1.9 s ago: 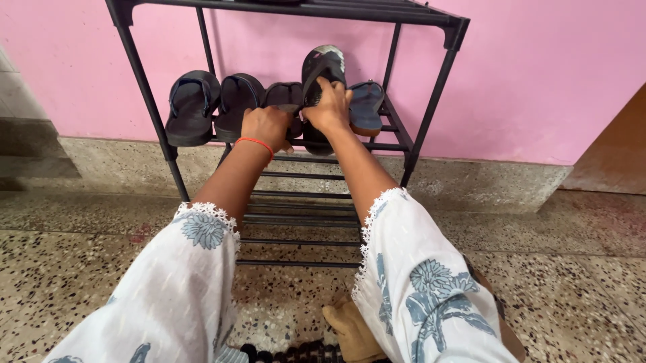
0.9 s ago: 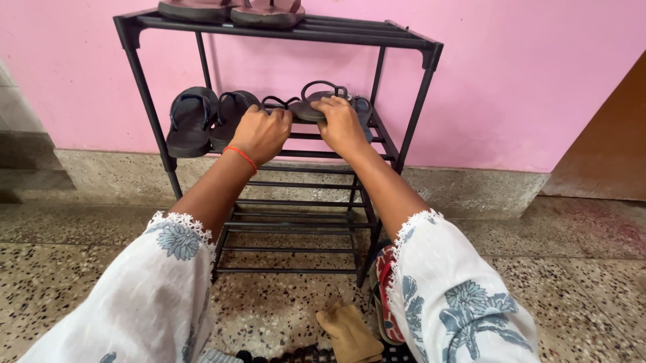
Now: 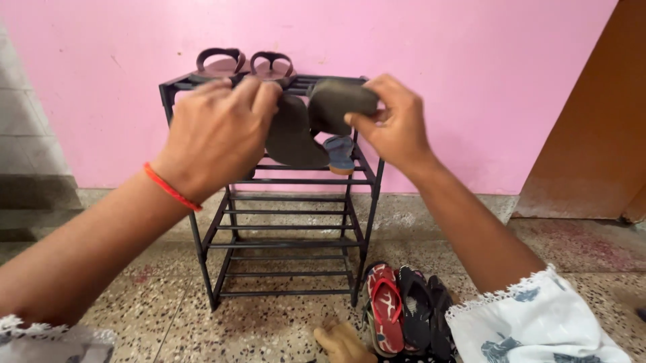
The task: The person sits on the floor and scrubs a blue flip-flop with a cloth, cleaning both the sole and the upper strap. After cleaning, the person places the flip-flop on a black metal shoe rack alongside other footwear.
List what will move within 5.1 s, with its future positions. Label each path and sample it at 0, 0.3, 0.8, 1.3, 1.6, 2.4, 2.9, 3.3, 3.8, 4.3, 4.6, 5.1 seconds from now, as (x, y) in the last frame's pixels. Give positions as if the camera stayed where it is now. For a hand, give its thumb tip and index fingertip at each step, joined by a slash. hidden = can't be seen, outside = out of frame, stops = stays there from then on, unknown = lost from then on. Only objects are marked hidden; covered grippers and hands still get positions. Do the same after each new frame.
dark grey flip-flop: (291, 133) (315, 55) (318, 56) (327, 66) (333, 73) (315, 63) (300, 60) (297, 59) (301, 56) (310, 54) (311, 62) (310, 67)
dark grey flip-flop: (341, 104) (369, 32) (354, 35) (353, 44) (349, 48) (362, 53) (347, 78) (343, 78) (342, 74) (349, 69) (347, 69) (345, 73)
left hand: (268, 105)/(265, 96) (282, 12)/(277, 12) (290, 37)/(297, 27) (304, 72)/(303, 66) (321, 86)/(321, 87) (320, 80)/(322, 79) (315, 94)/(314, 96) (310, 87)/(315, 84) (309, 96)/(306, 83) (308, 92)/(312, 75) (318, 88)/(313, 77) (325, 83)/(307, 89)
right hand: (349, 116)/(352, 100) (375, 47)/(379, 22) (359, 49)/(359, 33) (358, 55)/(357, 47) (356, 57)/(354, 50) (369, 64)/(367, 57) (359, 90)/(354, 81) (359, 90)/(354, 79) (328, 91)/(350, 77) (333, 81)/(352, 77) (338, 79)/(353, 76) (331, 84)/(342, 78)

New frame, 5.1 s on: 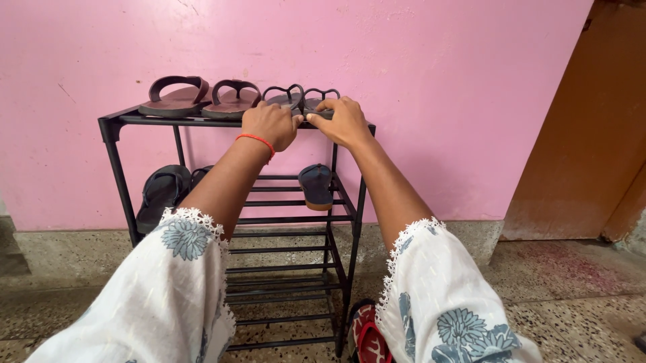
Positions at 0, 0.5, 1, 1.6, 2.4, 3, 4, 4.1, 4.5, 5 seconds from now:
left hand: (303, 117)/(286, 122) (303, 122)/(284, 122) (296, 138)/(292, 99) (289, 150)/(291, 106) (290, 212)/(289, 168) (307, 302)/(299, 252) outside/(338, 339) outside/(340, 343) outside/(345, 346) outside/(365, 349)
right hand: (309, 117)/(321, 111) (309, 122)/(321, 111) (303, 144)/(315, 98) (299, 153)/(317, 95) (303, 227)/(298, 167) (319, 313)/(306, 252) outside/(358, 332) outside/(368, 328) (415, 357)/(437, 320) (417, 350)/(449, 327)

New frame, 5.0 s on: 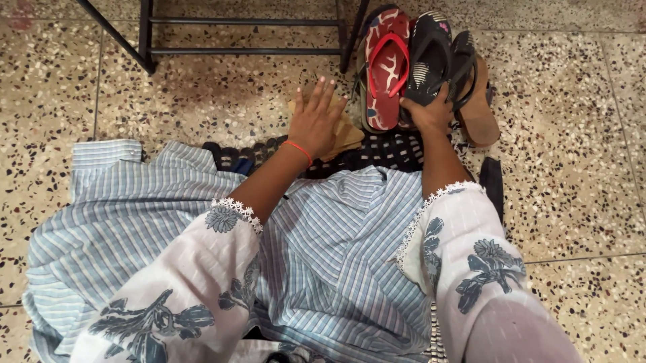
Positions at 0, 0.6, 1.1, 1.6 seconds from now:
blue sandal with tan sole: (477, 106) (479, 90) (482, 77) (415, 104)
left hand: (337, 127)/(344, 98) (342, 129)/(355, 94) (350, 128)/(362, 89) (328, 135)/(340, 89)
right hand: (402, 104)/(447, 86) (490, 117)/(487, 134) (478, 98)/(482, 101) (368, 90)/(381, 78)

